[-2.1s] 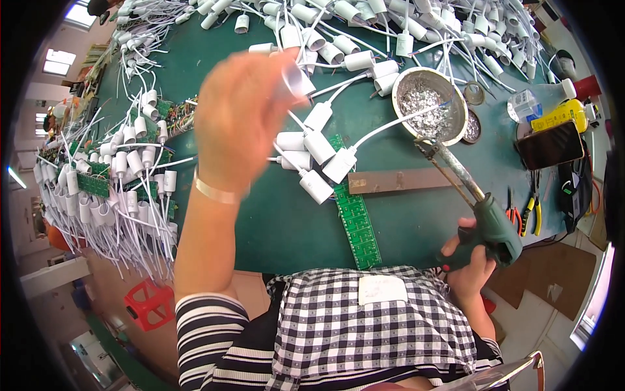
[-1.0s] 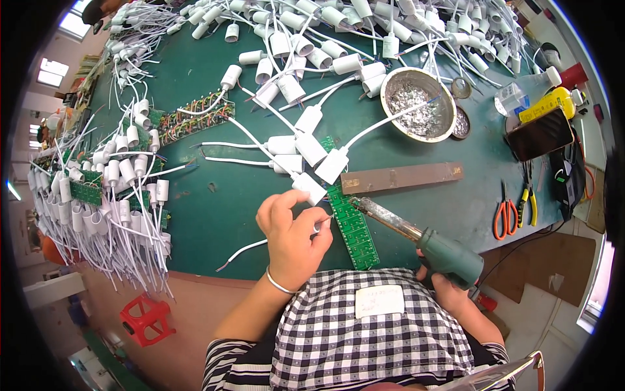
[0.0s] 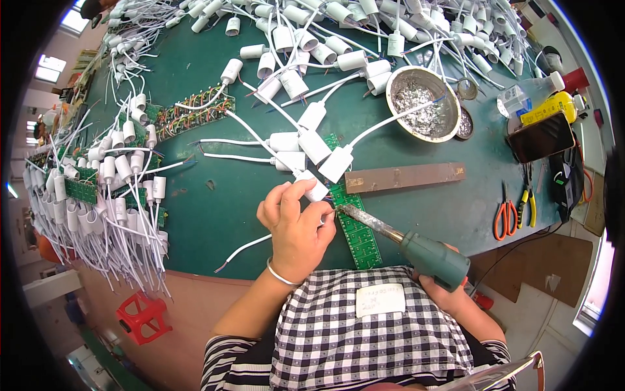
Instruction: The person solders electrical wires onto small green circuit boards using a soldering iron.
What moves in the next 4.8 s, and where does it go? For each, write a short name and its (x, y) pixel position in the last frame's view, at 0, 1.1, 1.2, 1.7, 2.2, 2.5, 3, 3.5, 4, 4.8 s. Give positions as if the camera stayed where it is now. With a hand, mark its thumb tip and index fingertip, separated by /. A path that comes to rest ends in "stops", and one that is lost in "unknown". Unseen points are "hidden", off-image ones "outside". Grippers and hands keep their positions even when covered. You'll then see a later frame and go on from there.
green soldering gun: (418, 249) (434, 244) (432, 245) (425, 247) (421, 246) (455, 237) (512, 170) (447, 250) (433, 250) (424, 249)
right hand: (418, 271)/(417, 256) (428, 273)/(424, 250) (427, 272)/(423, 253) (419, 275)/(418, 256) (416, 277)/(415, 258) (440, 265)/(438, 240) (496, 194)/(500, 172) (431, 274)/(427, 262) (425, 273)/(420, 257) (418, 278)/(415, 261)

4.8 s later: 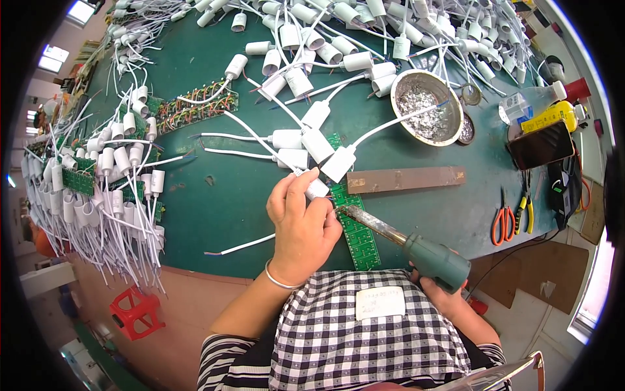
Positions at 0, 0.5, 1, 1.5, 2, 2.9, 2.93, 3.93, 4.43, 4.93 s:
green soldering gun: (422, 252) (437, 249) (434, 250) (424, 255) (436, 256) (469, 232) (470, 232) (456, 242) (447, 251) (424, 272)
white lamp socket with wire: (311, 220) (312, 220) (312, 221) (312, 223) (313, 222) (309, 220) (309, 220) (309, 220) (309, 201) (316, 206)
white lamp socket with wire: (299, 82) (299, 82) (299, 82) (299, 82) (299, 82) (296, 83) (298, 82) (322, 252) (305, 229) (314, 233)
right hand: (415, 281)/(413, 263) (426, 281)/(424, 248) (425, 272)/(419, 261) (416, 282)/(417, 259) (419, 280)/(418, 265) (458, 257)/(452, 232) (457, 256)/(452, 232) (450, 269)/(443, 239) (435, 280)/(432, 252) (417, 289)/(419, 269)

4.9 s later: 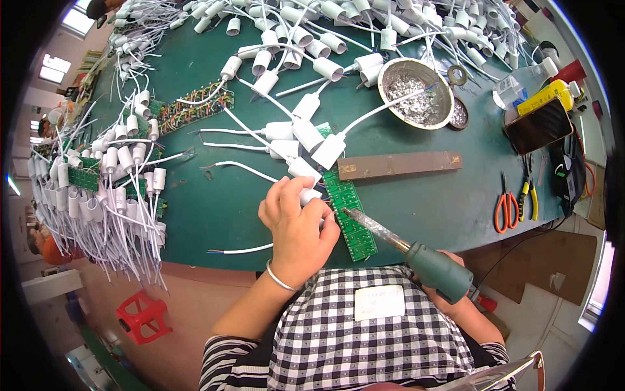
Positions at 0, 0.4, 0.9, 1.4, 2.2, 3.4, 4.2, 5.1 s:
green soldering gun: (425, 263) (420, 262) (438, 275) (426, 268) (418, 268) (490, 227) (521, 207) (521, 208)
white lamp socket with wire: (311, 225) (313, 225) (315, 224) (314, 222) (316, 223) (311, 224) (312, 224) (329, 193)
white lamp socket with wire: (262, 63) (262, 63) (262, 63) (262, 63) (262, 63) (262, 63) (262, 63) (248, 48)
left hand: (325, 218)/(324, 218) (326, 216)/(324, 217) (329, 215)/(326, 217) (327, 214)/(325, 213) (328, 219)/(326, 217) (328, 218)/(325, 218) (313, 241)/(301, 216) (241, 46)/(250, 35)
right hand: (419, 281)/(420, 261) (413, 283)/(418, 258) (416, 281)/(419, 250) (412, 290)/(411, 262) (403, 285)/(408, 264) (467, 250)/(464, 229) (508, 237)/(509, 197) (509, 237)/(508, 202)

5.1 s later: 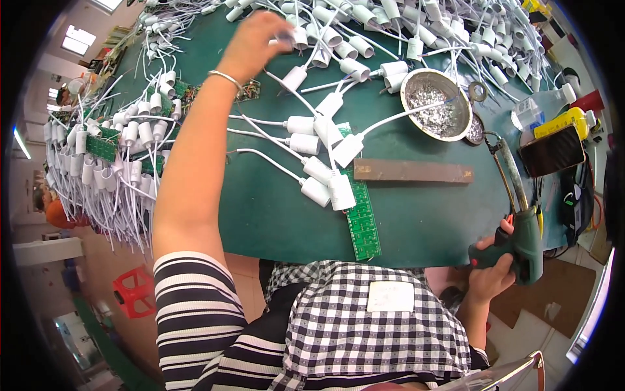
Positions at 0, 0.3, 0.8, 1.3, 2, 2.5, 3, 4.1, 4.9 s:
green soldering gun: (525, 230) (516, 236) (465, 261) (443, 274) (428, 281) (427, 284) (432, 279) (426, 279) (479, 245)
white lamp socket with wire: (280, 41) (239, 66) (323, 235) (325, 234) stops
left hand: (274, 38)/(284, 29) (247, 88)/(252, 47) (338, 232)/(338, 228) (340, 229)/(340, 224) stops
right hand: (510, 257)/(514, 223) (504, 262)/(500, 224) (452, 285)/(445, 257) (429, 293)/(426, 277) (416, 300)/(420, 276) (413, 289)/(418, 278) (416, 293)/(422, 263) (413, 289)/(419, 273) (459, 257)/(457, 250)

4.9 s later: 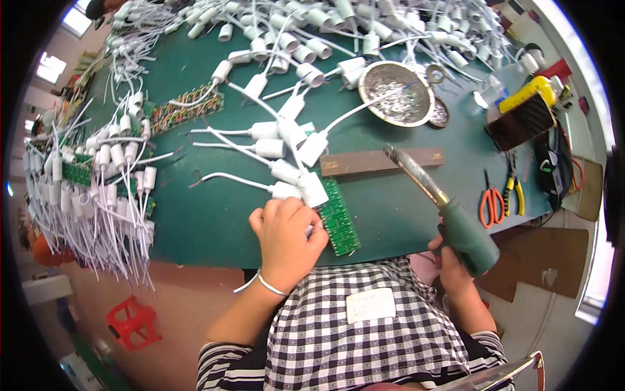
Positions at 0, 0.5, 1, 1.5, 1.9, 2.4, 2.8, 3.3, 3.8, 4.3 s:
green soldering gun: (459, 225) (510, 168) (504, 187) (506, 193) (498, 200) (481, 199) (454, 261) (418, 275) (412, 272) (421, 276)
white lamp socket with wire: (303, 234) (299, 234) (313, 215) (300, 218) stops
white lamp socket with wire: (222, 71) (222, 71) (222, 71) (220, 71) (195, 56) (274, 255) (302, 250) (305, 247) stops
left hand: (315, 228)/(314, 227) (312, 226)/(310, 225) (300, 232)/(320, 226) (230, 69)/(220, 51) (202, 60)/(197, 45) (291, 251)/(289, 241) (314, 243)/(312, 240) stops
right hand: (440, 240)/(437, 233) (484, 191)/(488, 169) (485, 213)/(485, 186) (488, 216)/(489, 191) (480, 221)/(480, 195) (467, 228)/(463, 197) (433, 274)/(432, 257) (408, 288)/(407, 275) (405, 290)/(405, 276) (408, 288)/(408, 270)

